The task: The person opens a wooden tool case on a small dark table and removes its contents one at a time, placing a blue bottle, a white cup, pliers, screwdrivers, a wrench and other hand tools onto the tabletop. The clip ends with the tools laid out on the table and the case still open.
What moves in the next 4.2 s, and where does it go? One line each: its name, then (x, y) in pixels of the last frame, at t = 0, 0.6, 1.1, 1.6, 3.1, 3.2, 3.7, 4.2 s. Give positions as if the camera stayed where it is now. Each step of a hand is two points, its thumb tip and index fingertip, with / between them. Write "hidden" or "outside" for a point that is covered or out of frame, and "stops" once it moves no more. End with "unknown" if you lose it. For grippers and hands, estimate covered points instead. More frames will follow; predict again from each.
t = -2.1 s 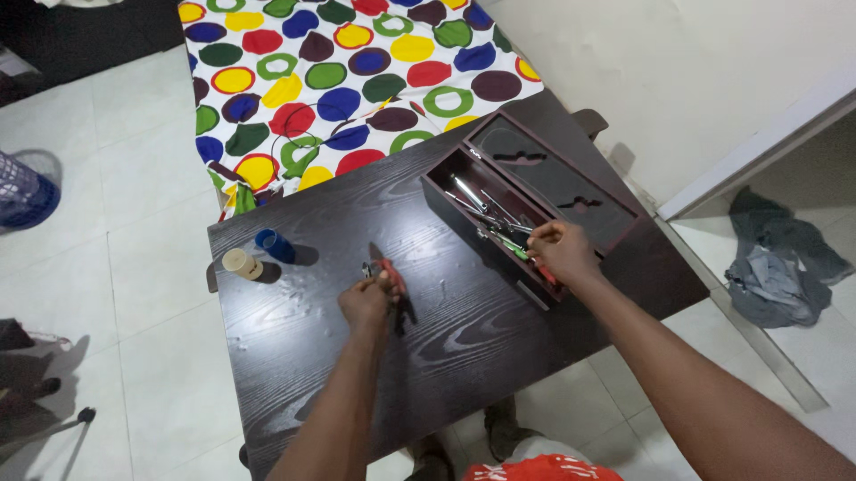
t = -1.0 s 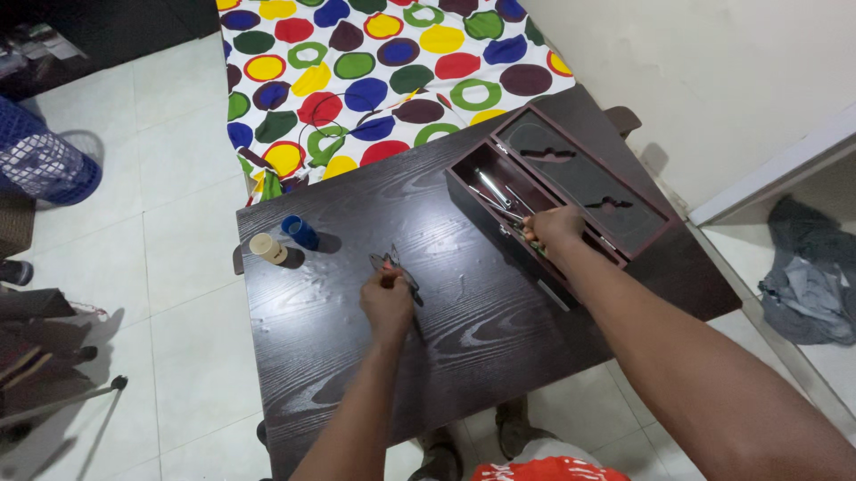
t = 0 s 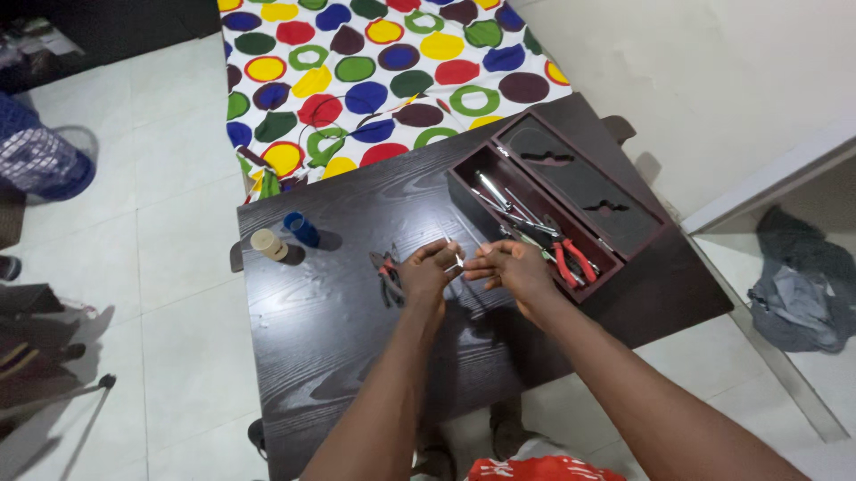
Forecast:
thin metal screwdriver shaft: (457, 259) (388, 269) (379, 267) hidden (379, 284) stops
thin metal screwdriver shaft: (475, 246) (455, 249) (445, 247) (432, 249) (372, 286) stops
large red-handled combination pliers: (567, 255) (567, 255) (567, 255) (567, 255) (563, 255) (566, 255) (567, 245) (572, 237)
left hand: (452, 246)/(449, 243) (388, 275)/(387, 277) (382, 281)/(380, 281) (393, 262)/(397, 264) (497, 255)/(495, 244) (522, 254)/(520, 240) (539, 263)/(535, 243) (531, 257)/(525, 245)
right hand: (485, 247)/(479, 256) (460, 259)/(459, 268) (451, 262)/(453, 272) (437, 262)/(440, 268) (564, 241)/(575, 256) (567, 249)/(579, 258) (558, 260)/(568, 253) (574, 244)/(576, 244)

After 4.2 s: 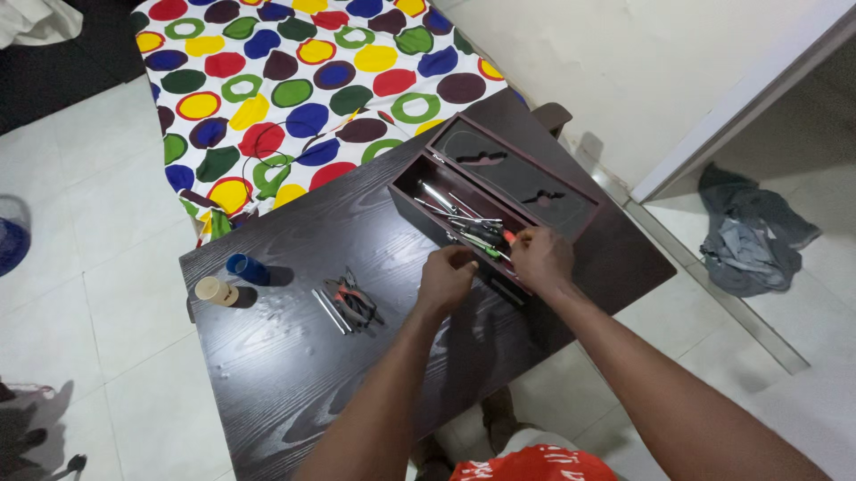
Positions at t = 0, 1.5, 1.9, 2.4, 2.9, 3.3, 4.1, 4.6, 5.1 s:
large red-handled combination pliers: (510, 237) (319, 297) (316, 304) (318, 308) (312, 312) stops
black-handled screwdriver: hidden (462, 236) (462, 236) (462, 236) (475, 233) (485, 231) (482, 226) (402, 242) (321, 298)
left hand: (475, 262)/(469, 250) (324, 308)/(323, 301) (315, 314)/(313, 307) (311, 313)/(315, 314) (385, 278)/(382, 270) (449, 259)/(444, 234) (453, 256)/(443, 232) (420, 249)/(420, 254) (324, 301)/(315, 309)
right hand: (515, 242)/(518, 241) (416, 278)/(416, 277) (413, 278)/(415, 278) (412, 277)/(414, 278) (463, 245)/(462, 244) (495, 236)/(493, 221) (490, 228)/(492, 225) (434, 262)/(431, 260) (397, 280)/(402, 279)

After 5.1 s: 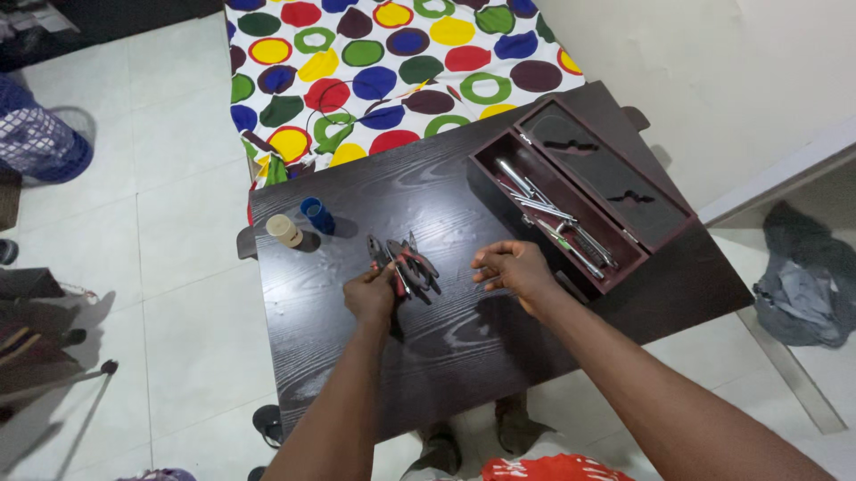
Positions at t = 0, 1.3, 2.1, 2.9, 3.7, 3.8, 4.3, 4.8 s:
short metal screwdriver bit: hidden hidden hidden hidden (469, 252) (442, 255) (390, 279) (392, 282)
slim metal screwdriver bit: hidden hidden hidden hidden (473, 250) (463, 240) (452, 242) (424, 244)
left hand: (393, 264)/(380, 271) (531, 258)/(528, 222) (532, 275)/(534, 223) (523, 268)/(532, 221) (463, 241)/(463, 242) (441, 251)/(440, 246) (378, 266)/(379, 267) (427, 243)/(434, 255)
right hand: (479, 256)/(481, 256) (571, 240)/(576, 234) (554, 242)/(560, 237) (574, 234)/(577, 246) (477, 245)/(472, 259) (467, 246)/(462, 257) (459, 259)/(455, 269) (438, 261)/(435, 272)

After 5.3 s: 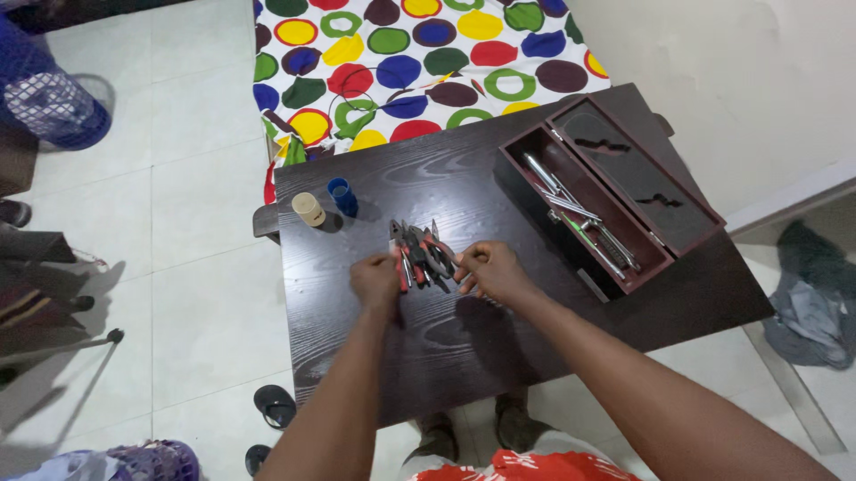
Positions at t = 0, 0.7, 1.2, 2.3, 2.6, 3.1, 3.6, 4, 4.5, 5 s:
slim metal screwdriver bit: (393, 254) (387, 263) (382, 273) stops
L-shaped metal socket wrench: hidden hidden hidden hidden hidden (625, 253) (536, 223) (459, 237) (370, 261) (374, 260)
left hand: (390, 253)/(390, 255) (376, 265)/(377, 266) (491, 227)/(495, 227) (551, 268)/(564, 229) (551, 270)/(566, 230) (545, 255)/(554, 229) (526, 225)/(531, 228) (463, 242)/(463, 241) (374, 265)/(375, 266) (368, 265)/(368, 263)
right hand: (457, 256)/(460, 267) (480, 251)/(478, 257) (553, 223)/(550, 228) (596, 263)/(598, 260) (602, 265)/(612, 260) (630, 242)/(641, 261) (554, 235)/(541, 243) (476, 262)/(474, 263) (487, 262)/(484, 264) (503, 261)/(501, 264)

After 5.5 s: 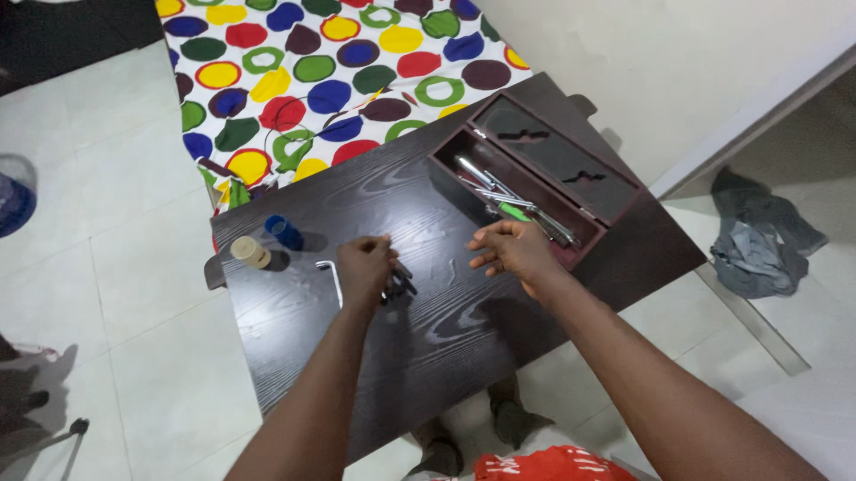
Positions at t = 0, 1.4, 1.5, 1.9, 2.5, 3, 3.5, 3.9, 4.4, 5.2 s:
dark green-handled screwdriver: hidden hidden hidden (520, 200) (448, 231) (330, 280) (336, 282) (332, 273) (327, 292) (327, 292)
left hand: (388, 239)/(391, 244) (498, 244)/(501, 209) (497, 243)/(499, 206) (513, 227)/(499, 213) (455, 239)/(454, 244) (337, 281)/(329, 285) (333, 297)/(327, 298) (333, 281)/(332, 282) (472, 236)/(467, 220) (497, 242)/(494, 212)
right hand: (479, 234)/(477, 239) (529, 226)/(525, 226) (531, 225)/(529, 224) (525, 219)/(528, 218) (467, 248)/(467, 252) (456, 252)/(457, 257) (456, 253)/(458, 256) (461, 250)/(462, 257) (499, 226)/(498, 233) (524, 223)/(523, 219)

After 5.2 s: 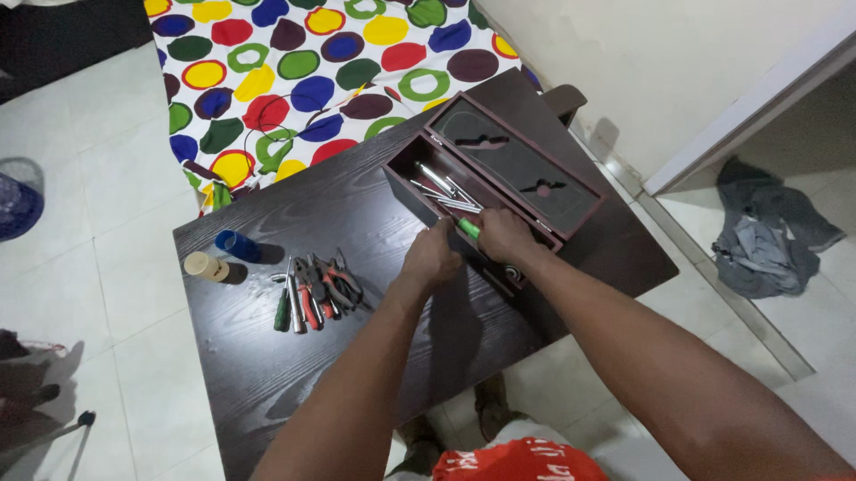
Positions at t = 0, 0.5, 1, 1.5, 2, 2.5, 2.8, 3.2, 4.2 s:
flat silver wrench: hidden hidden hidden (480, 212) (439, 212) (331, 250) (290, 273) (279, 282) (281, 290)
left hand: (448, 256)/(449, 224) (449, 256)/(449, 223) (444, 260)/(449, 222) (444, 263)/(446, 225) (438, 235)/(444, 236) (347, 277)/(340, 274) (308, 290)/(306, 289) (302, 302)/(299, 298) (338, 260)/(340, 253)
right hand: (486, 233)/(487, 228) (479, 239)/(489, 242) (479, 238)/(488, 242) (483, 211)/(493, 220) (457, 186)/(457, 193) (389, 237)/(393, 242) (383, 250)/(387, 253) (373, 254)/(378, 256) (411, 235)/(411, 238)

